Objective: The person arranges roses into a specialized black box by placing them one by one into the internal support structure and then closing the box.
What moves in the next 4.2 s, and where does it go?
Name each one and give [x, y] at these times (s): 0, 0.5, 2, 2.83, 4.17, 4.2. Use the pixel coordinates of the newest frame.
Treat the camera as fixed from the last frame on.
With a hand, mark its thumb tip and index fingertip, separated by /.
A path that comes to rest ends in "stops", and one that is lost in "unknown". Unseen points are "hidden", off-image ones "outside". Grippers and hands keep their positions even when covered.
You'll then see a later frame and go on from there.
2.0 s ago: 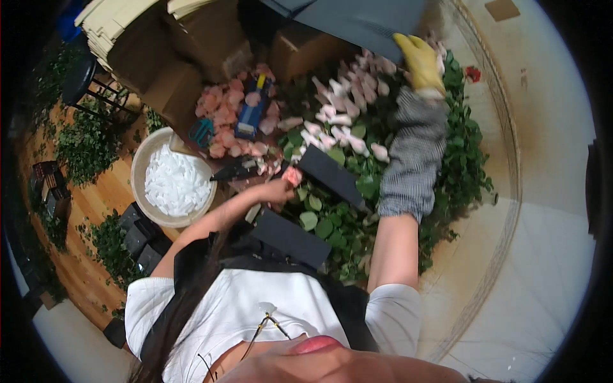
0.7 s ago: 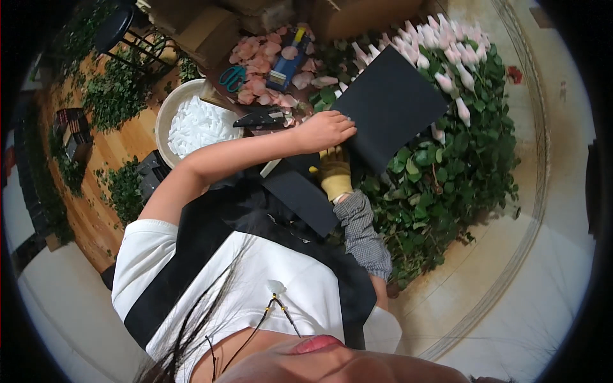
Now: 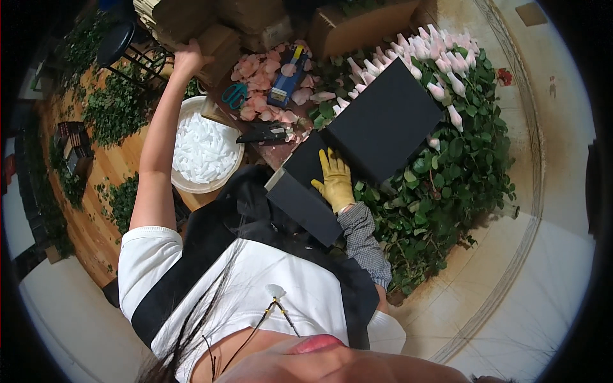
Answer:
brown cardboard insert: hidden [301, 161] [312, 155] [309, 153] [324, 152] [324, 152]
left hand: [212, 57]/[194, 42] [292, 148]/[293, 146] [295, 164]/[295, 158] [297, 167]/[296, 160] [302, 171]/[307, 166] [301, 171]/[306, 166]
right hand: [313, 180]/[324, 150] [315, 179]/[324, 152] [449, 188]/[460, 184] [429, 191]/[435, 180] [505, 130]/[517, 128] [498, 128]/[507, 126]

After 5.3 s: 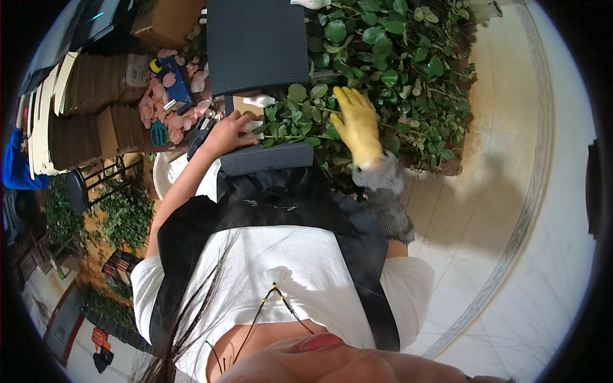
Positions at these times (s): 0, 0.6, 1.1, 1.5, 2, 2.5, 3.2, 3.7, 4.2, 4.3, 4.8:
pink rose: [253, 125] [259, 121] [256, 127] [260, 129] [258, 130] hidden hidden [259, 136] [251, 142] [251, 142] [254, 137]
pink rose: [261, 101] [248, 102] [253, 113] [255, 114] [252, 117] hidden hidden [255, 123] [249, 128] [249, 128] [259, 125]
pink rose: hidden hidden hidden hidden outside outside [256, 136] [244, 98] stops
left hand: [251, 139]/[254, 118] [250, 137]/[253, 116] [253, 132]/[254, 120] [255, 135]/[257, 122] [255, 133]/[253, 124] [254, 130]/[252, 120] [255, 125]/[254, 105] [266, 128]/[257, 106] [237, 131]/[232, 122] [240, 132]/[238, 132] [234, 136]/[238, 136]
right hand: [335, 113]/[335, 94] [325, 115]/[320, 110] [332, 88]/[326, 73] outside outside outside [332, 116]/[323, 104] [326, 110]/[322, 103] [321, 121]/[311, 97] [287, 133]/[276, 115] [275, 139]/[283, 133]

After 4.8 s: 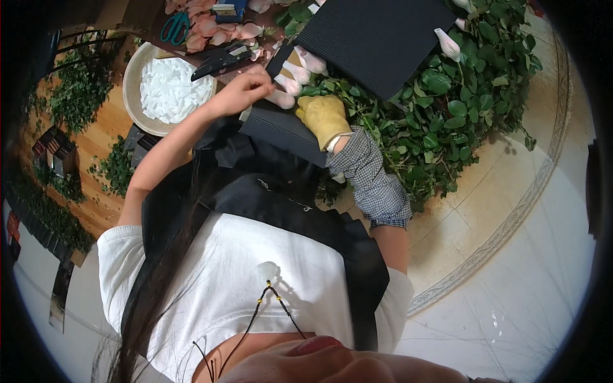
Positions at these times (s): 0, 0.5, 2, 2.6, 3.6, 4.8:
pink rose: [299, 74] [303, 75] [306, 78] [306, 79] [319, 87] [339, 73]
white mesh bud sleeves: [276, 96] [275, 76] [256, 58] [191, 67] hidden hidden
left hand: [264, 85]/[265, 86] [267, 71]/[269, 69] [245, 49]/[244, 44] [198, 65]/[190, 63] [307, 92]/[312, 77] [221, 90]/[218, 91]
right hand: [296, 111]/[306, 109] [306, 102]/[317, 98] [329, 83]/[337, 87] [337, 87]/[341, 84] [321, 99]/[327, 97] [331, 82]/[332, 84]

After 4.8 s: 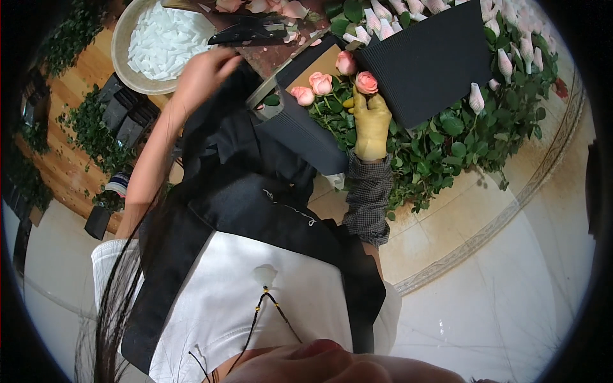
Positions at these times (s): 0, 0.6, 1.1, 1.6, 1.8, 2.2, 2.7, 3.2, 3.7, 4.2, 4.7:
pink rose: [366, 83] [337, 67] [356, 74] stops
pink rose: hidden hidden hidden hidden hidden hidden hidden hidden [529, 36] [432, 100] [379, 79]
pink rose in white net: hidden hidden hidden hidden hidden hidden [542, 66] [507, 83] [507, 93] stops
white mesh bud sleeve: hidden hidden hidden hidden hidden hidden hidden hidden [528, 34] [431, 97] [377, 77]
left hand: [237, 63]/[232, 62] [326, 78]/[331, 70] [310, 76]/[316, 72] [308, 65]/[312, 61] [308, 65]/[312, 60] [306, 63]/[309, 58] [298, 59]/[301, 55] [296, 49]/[300, 45] [301, 53]/[304, 47] [421, 69]/[416, 63] [389, 86]/[393, 73]
right hand: [356, 89]/[354, 91] [339, 81]/[352, 76] [460, 135]/[471, 139] [454, 121]/[464, 118] [454, 118]/[463, 113] [504, 104]/[507, 102] [479, 102]/[479, 105] [479, 128]/[480, 123] [531, 104]/[535, 104] [490, 163]/[496, 154] [400, 233]/[403, 236]

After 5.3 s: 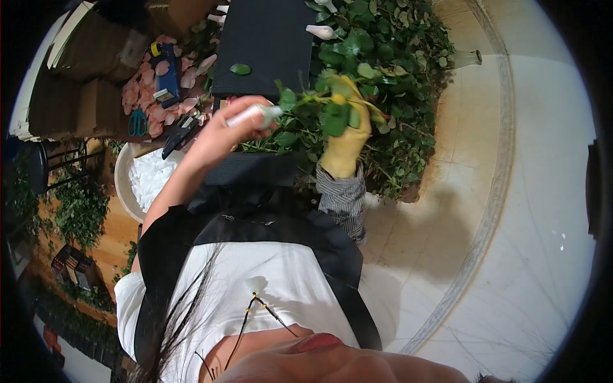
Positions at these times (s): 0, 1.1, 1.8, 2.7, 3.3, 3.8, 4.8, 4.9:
pink rose: [257, 117] [263, 116] [263, 120] [232, 122] [232, 120] [232, 123] hidden hidden
white mesh bud sleeve: [251, 117] [152, 154] hidden hidden hidden hidden hidden hidden
left hand: [260, 115]/[269, 106] [148, 160]/[144, 155] [229, 131]/[225, 119] [230, 149]/[222, 117] [233, 149]/[231, 135] [234, 148]/[233, 131] [241, 119]/[232, 105] [240, 120]/[229, 105]
right hand: [339, 99]/[346, 85] [350, 127]/[335, 111] [329, 142]/[316, 134] [244, 148]/[251, 139] [242, 136]/[248, 132] [248, 132]/[250, 119] [252, 114]/[252, 102] [249, 115]/[247, 102]

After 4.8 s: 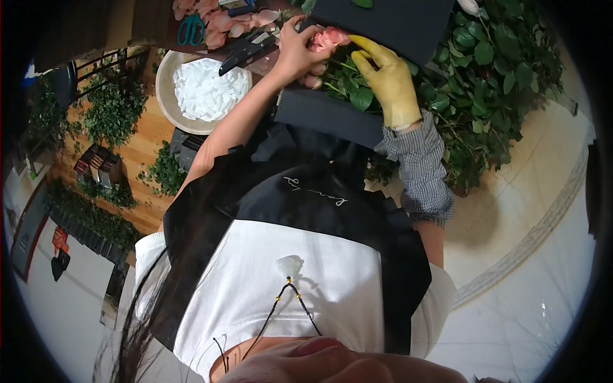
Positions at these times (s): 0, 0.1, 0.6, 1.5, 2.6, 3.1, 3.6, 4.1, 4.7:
black corrugated wrapping sheet: [388, 21] [388, 21] [388, 21] [388, 21] [388, 21] outside [387, 57] [338, 95] [325, 118]
pink rose: hidden hidden hidden [325, 57] [328, 59] [341, 57] [331, 51] hidden hidden
left hand: [330, 50]/[322, 30] [329, 51]/[319, 30] [329, 52]/[317, 31] [326, 38]/[315, 29] [350, 91]/[345, 77] [362, 90]/[356, 71] [354, 78]/[348, 69] [157, 16]/[149, 14] [275, 62]/[280, 44]
right hand: [353, 54]/[355, 39] [346, 52]/[348, 35] [337, 51]/[341, 37] [341, 52]/[352, 35] [349, 55]/[353, 41] [448, 41]/[465, 32] [408, 57]/[386, 33] [342, 80]/[340, 43] [336, 76]/[339, 49]

